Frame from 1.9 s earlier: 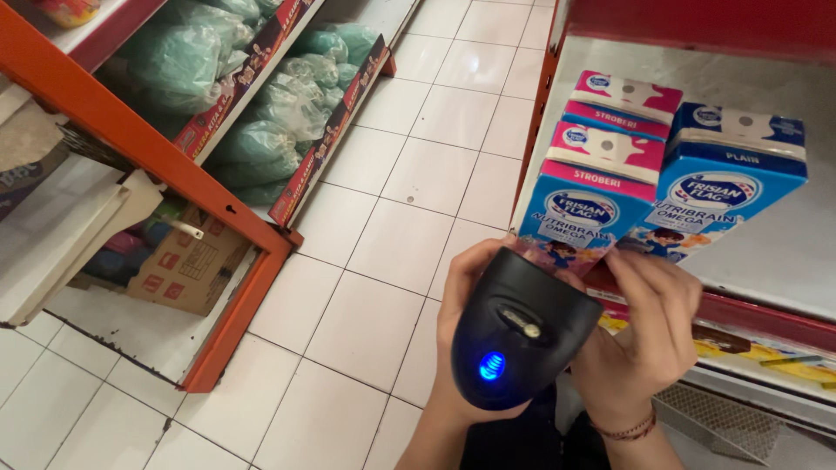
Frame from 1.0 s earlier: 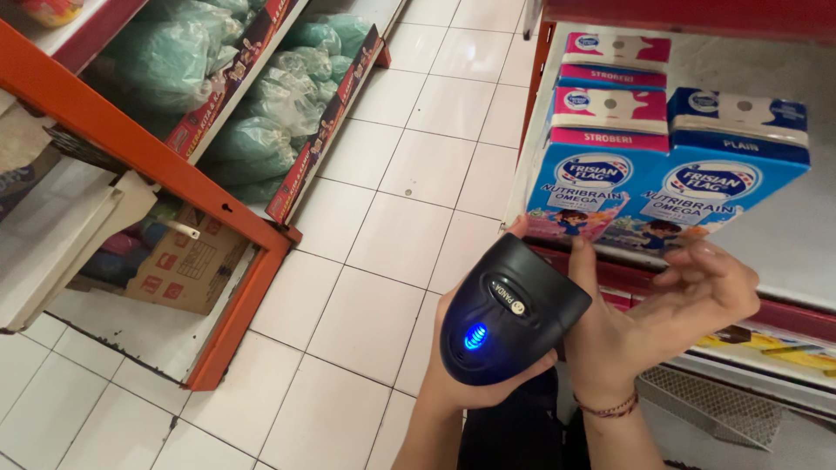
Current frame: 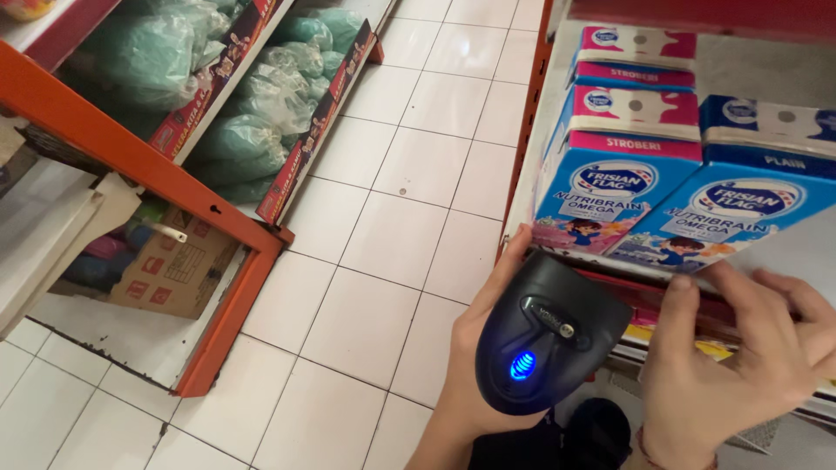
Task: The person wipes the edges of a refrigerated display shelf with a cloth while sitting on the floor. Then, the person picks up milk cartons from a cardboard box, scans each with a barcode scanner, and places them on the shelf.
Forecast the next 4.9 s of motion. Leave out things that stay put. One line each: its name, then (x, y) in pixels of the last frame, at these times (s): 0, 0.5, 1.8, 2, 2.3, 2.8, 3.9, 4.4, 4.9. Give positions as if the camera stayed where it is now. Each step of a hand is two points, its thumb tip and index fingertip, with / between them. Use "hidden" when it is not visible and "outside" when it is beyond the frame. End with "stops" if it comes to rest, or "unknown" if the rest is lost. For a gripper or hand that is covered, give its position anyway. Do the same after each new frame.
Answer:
black barcode scanner: (549, 334) (549, 348) outside outside outside outside outside outside outside
left hand: (576, 366)/(560, 294) (562, 383)/(553, 310) outside outside outside outside outside outside outside
right hand: (683, 306)/(702, 289) (674, 301)/(703, 289) outside outside outside outside outside outside outside

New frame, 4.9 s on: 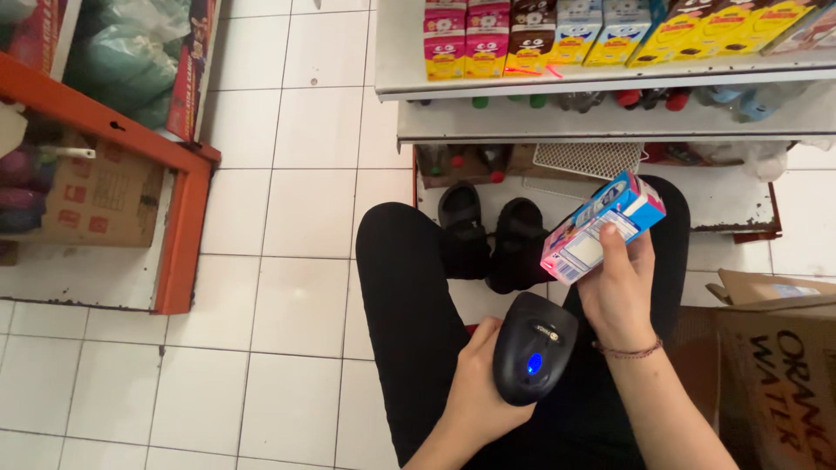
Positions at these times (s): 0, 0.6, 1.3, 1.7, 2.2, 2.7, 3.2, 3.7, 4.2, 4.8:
black barcode scanner: (534, 347) (470, 308) (406, 235) (379, 95) (303, 24) (244, 23) outside outside outside outside
pink and blue strawberry milk carton: (602, 227) (558, 230) (488, 169) outside outside outside outside outside outside outside
left hand: (538, 378)/(533, 346) (502, 345)/(486, 296) (452, 271)/(441, 231) (441, 132)/(404, 75) (361, 46)/outside (309, 32)/outside outside outside outside (321, 5)/outside
right hand: (609, 225)/(613, 198) (571, 220)/(553, 194) (486, 234)/(492, 161) (452, 76)/outside outside outside outside outside outside outside

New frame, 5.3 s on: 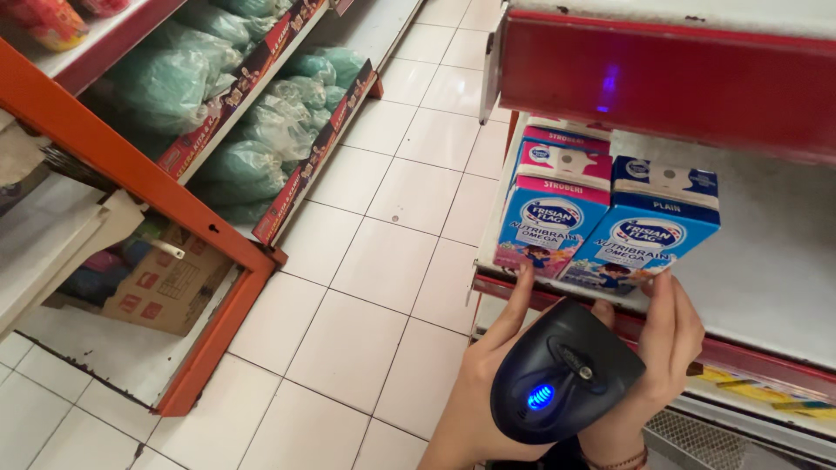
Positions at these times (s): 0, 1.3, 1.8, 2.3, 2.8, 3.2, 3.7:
black barcode scanner: (564, 373) outside outside outside outside outside outside
left hand: (569, 404)/(564, 349) outside outside outside unknown
right hand: (601, 299)/(661, 272) outside outside outside unknown

